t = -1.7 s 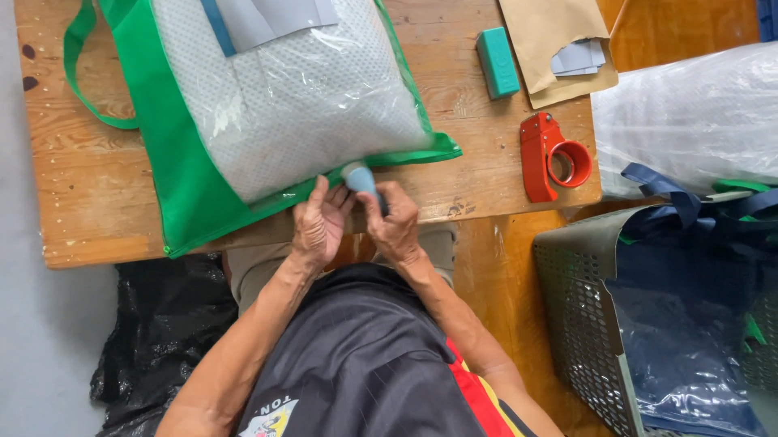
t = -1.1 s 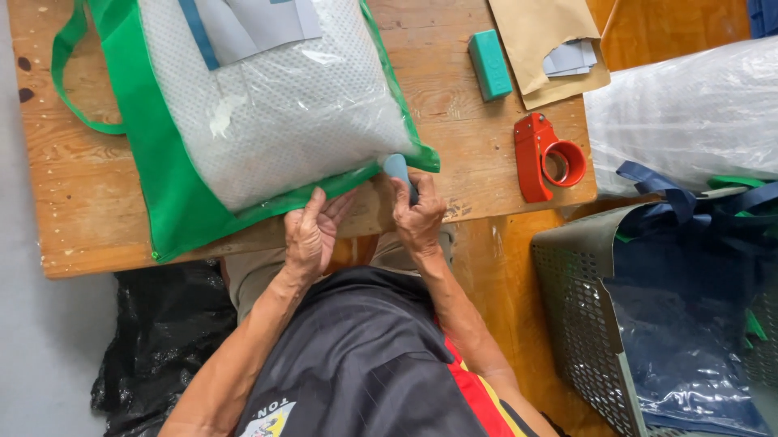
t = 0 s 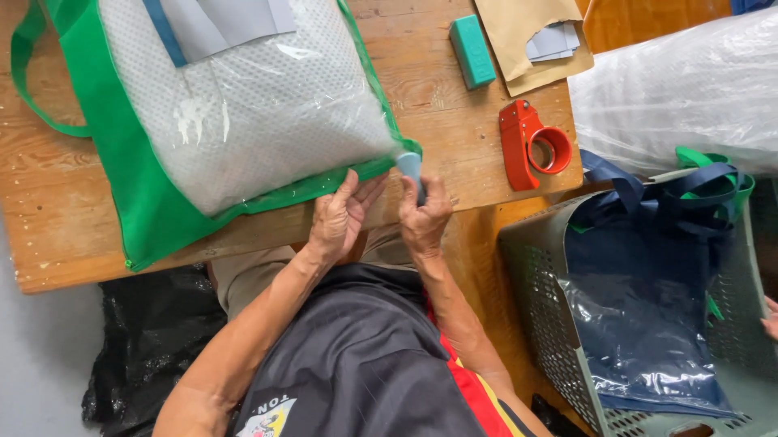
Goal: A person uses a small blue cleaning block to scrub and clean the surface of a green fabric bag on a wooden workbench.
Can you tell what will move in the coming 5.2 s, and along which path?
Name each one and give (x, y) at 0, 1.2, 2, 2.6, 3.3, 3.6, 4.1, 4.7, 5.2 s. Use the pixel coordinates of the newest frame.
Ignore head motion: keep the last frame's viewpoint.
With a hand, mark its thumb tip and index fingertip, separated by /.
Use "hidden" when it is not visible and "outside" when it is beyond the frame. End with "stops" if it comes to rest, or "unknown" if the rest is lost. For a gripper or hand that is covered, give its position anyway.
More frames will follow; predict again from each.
green bag with pillow: (237, 85) (233, 86) (235, 76) (291, 64) (304, 89) (306, 88) (305, 88) (304, 84) (303, 91)
small light blue brush: (412, 172) (419, 177) (407, 151) (326, 164) (286, 236) (273, 248) (312, 214) (290, 237) (335, 197)
left hand: (356, 173)/(363, 158) (372, 178)/(385, 169) (183, 140)/(107, 124) (198, 147)/(198, 147) (238, 249)/(248, 258) (238, 250)/(249, 258) (249, 244)/(256, 233) (273, 235)/(270, 216) (281, 236)/(284, 216)
right hand: (407, 177)/(415, 182) (418, 182)/(424, 188) (383, 173)/(402, 151) (295, 188)/(324, 172) (287, 244)/(298, 239) (276, 257)/(289, 250) (311, 221)/(324, 218) (290, 247)/(302, 240) (334, 202)/(346, 204)

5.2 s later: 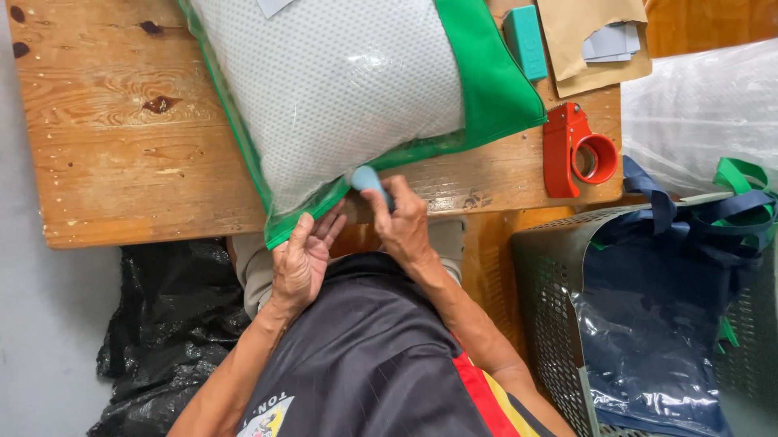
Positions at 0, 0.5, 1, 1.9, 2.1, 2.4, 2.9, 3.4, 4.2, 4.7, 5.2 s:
green bag with pillow: (350, 70) (349, 74) (346, 71) (336, 76) (337, 71) (334, 71) (328, 68) (327, 67) (327, 67) (321, 67) (318, 64)
small light blue brush: (370, 185) (382, 183) (361, 198) (408, 174) (383, 186) (420, 171) (389, 187) (439, 168) (473, 169) (484, 168) (468, 172)
left hand: (311, 219)/(316, 199) (325, 201)/(342, 186) (335, 195)/(347, 183) (346, 187)/(357, 169) (348, 184)/(364, 170) (352, 184)/(362, 165) (364, 181)/(374, 166) (380, 168)/(392, 147) (406, 152)/(427, 140) (410, 157)/(434, 146) (447, 156)/(459, 146)
right hand: (369, 190)/(380, 193) (379, 190)/(390, 191) (353, 208)/(367, 205) (403, 179)/(413, 184) (380, 195)/(391, 196) (417, 177)/(427, 182) (382, 195)/(395, 196) (435, 175)/(443, 180) (469, 174)/(474, 180) (481, 174)/(483, 180) (462, 179)/(469, 185)

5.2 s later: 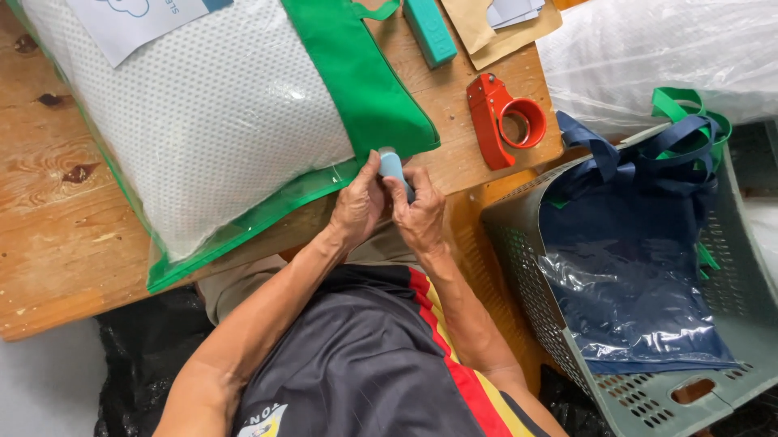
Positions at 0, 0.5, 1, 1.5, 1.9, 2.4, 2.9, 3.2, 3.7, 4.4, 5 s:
green bag with pillow: (216, 100) (218, 98) (211, 94) (218, 65) (205, 72) (187, 63) (191, 77) (183, 91) (177, 94) (186, 95) (182, 115)
small light blue brush: (393, 170) (451, 148) (442, 147) (362, 193) (280, 215) (108, 262) (306, 196) (366, 144) outside outside outside
teal cleaning block: (429, 30) (429, 30) (429, 30) (429, 30) (429, 30) (429, 30) (429, 30) (429, 30) (429, 30) (429, 30) (406, 4)
left hand: (374, 157)/(386, 144) (387, 145)/(412, 130) (382, 147)/(417, 144) (185, 149)/(112, 105) (110, 185)/(129, 117) (59, 243)/(99, 182) (149, 240)/(134, 222) (230, 248)/(223, 240) (228, 254)/(245, 257) (178, 211)/(169, 204) (334, 240)/(353, 242)
right hand: (388, 178)/(398, 182) (452, 156)/(454, 164) (446, 154)/(439, 167) (372, 122)/(369, 129) (260, 159)/(275, 138) (156, 222)/(150, 238) (300, 208)/(308, 177) (351, 157)/(373, 113) (459, 4)/outside (427, 7)/outside (398, 17)/outside

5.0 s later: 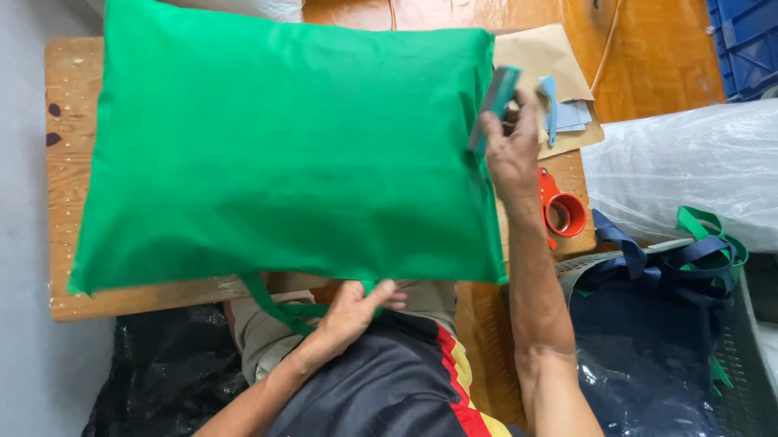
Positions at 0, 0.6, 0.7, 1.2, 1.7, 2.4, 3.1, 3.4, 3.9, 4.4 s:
green bag with pillow: (292, 152) (299, 158) (299, 163) (284, 174) (275, 177) (266, 180) stops
teal cleaning block: (495, 104) (467, 124) (470, 130) (472, 149) (472, 101) (337, 39) (271, 60) (434, 29) (444, 19) (257, 48)
left hand: (393, 283)/(404, 288) (141, 174)/(123, 165) (146, 198)/(115, 186) (222, 202)/(105, 156) (402, 243)/(385, 195) (412, 248)/(382, 200) (411, 248)/(381, 201) (413, 245)/(383, 195) (412, 246)/(382, 197) (409, 247)/(381, 201)
right hand: (488, 113)/(507, 88) (462, 144)/(482, 121) (465, 153)/(484, 127) (463, 170)/(487, 146) (469, 126)/(493, 88) (358, 37)/(356, 33) (291, 79)/(276, 50) (452, 41)/(443, 28) (461, 32)/(455, 11) (263, 71)/(264, 46)

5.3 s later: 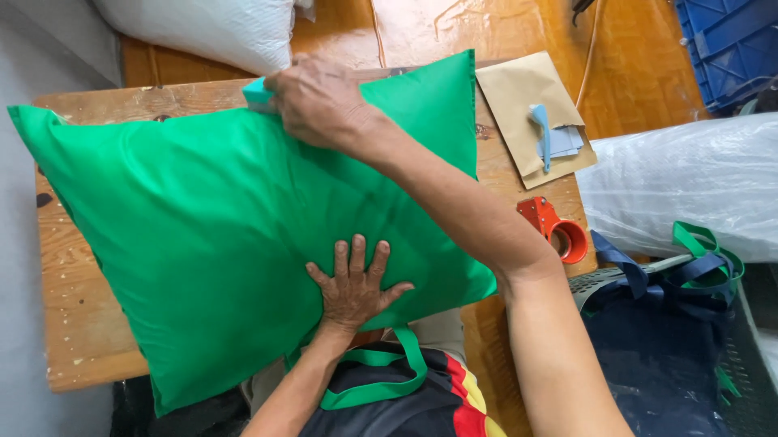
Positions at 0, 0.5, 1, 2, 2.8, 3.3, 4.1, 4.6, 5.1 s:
green bag with pillow: (274, 231) (275, 228) (273, 226) (280, 219) (276, 216) (285, 212) (285, 214) (288, 218) (282, 216)
teal cleaning block: (261, 93) (457, 60) (419, 80) (407, 80) (414, 56) (384, 106) (447, 65) (332, 101) (436, 85)
left hand: (415, 286)/(384, 244) (416, 284)/(385, 241) (412, 285)/(367, 216) (310, 188)/(258, 125) (302, 188)/(255, 121) (299, 181)/(249, 120) (304, 181)/(249, 118) stops
right hand: (280, 96)/(282, 101) (469, 66)/(469, 56) (424, 93)/(434, 68) (412, 93)/(415, 74) (407, 73)/(424, 41) (380, 131)/(394, 105) (440, 80)/(460, 48) (334, 124)/(341, 103) (434, 96)/(444, 81)

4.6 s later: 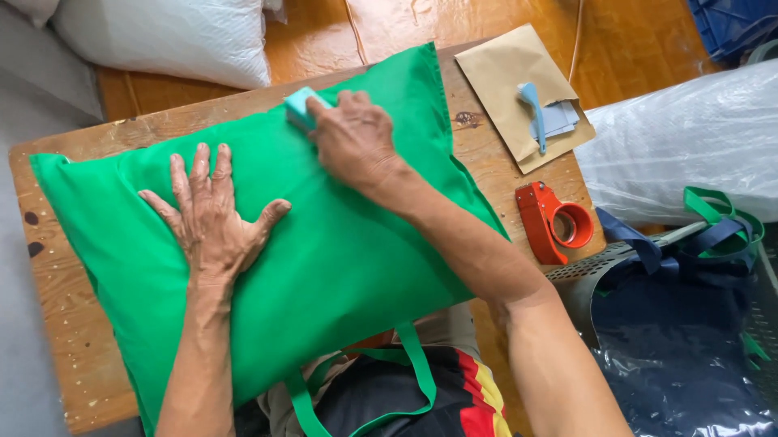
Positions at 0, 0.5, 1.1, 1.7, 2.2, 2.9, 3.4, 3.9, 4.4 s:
green bag with pillow: (277, 237) (270, 235) (281, 239) (282, 234) (283, 224) (281, 226) (285, 225) (287, 212) (288, 228)
teal cleaning block: (306, 109) (417, 74) (270, 168) (420, 114) (468, 106) (387, 154) (446, 144) (276, 246) (434, 160)
left hand: (287, 203)/(221, 147) (287, 200)/(220, 146) (293, 240)/(246, 165) (296, 244)/(242, 168) (299, 246)/(244, 169) (305, 267)/(240, 168) (307, 268)/(240, 168) (282, 279)/(253, 197) (317, 296)/(256, 194)
right hand: (312, 133)/(316, 110) (417, 85)/(425, 68) (270, 203)/(269, 149) (417, 129)/(429, 100) (460, 120)/(491, 89) (383, 178)/(391, 138) (448, 151)/(454, 138) (280, 272)/(266, 236) (433, 174)/(444, 144)

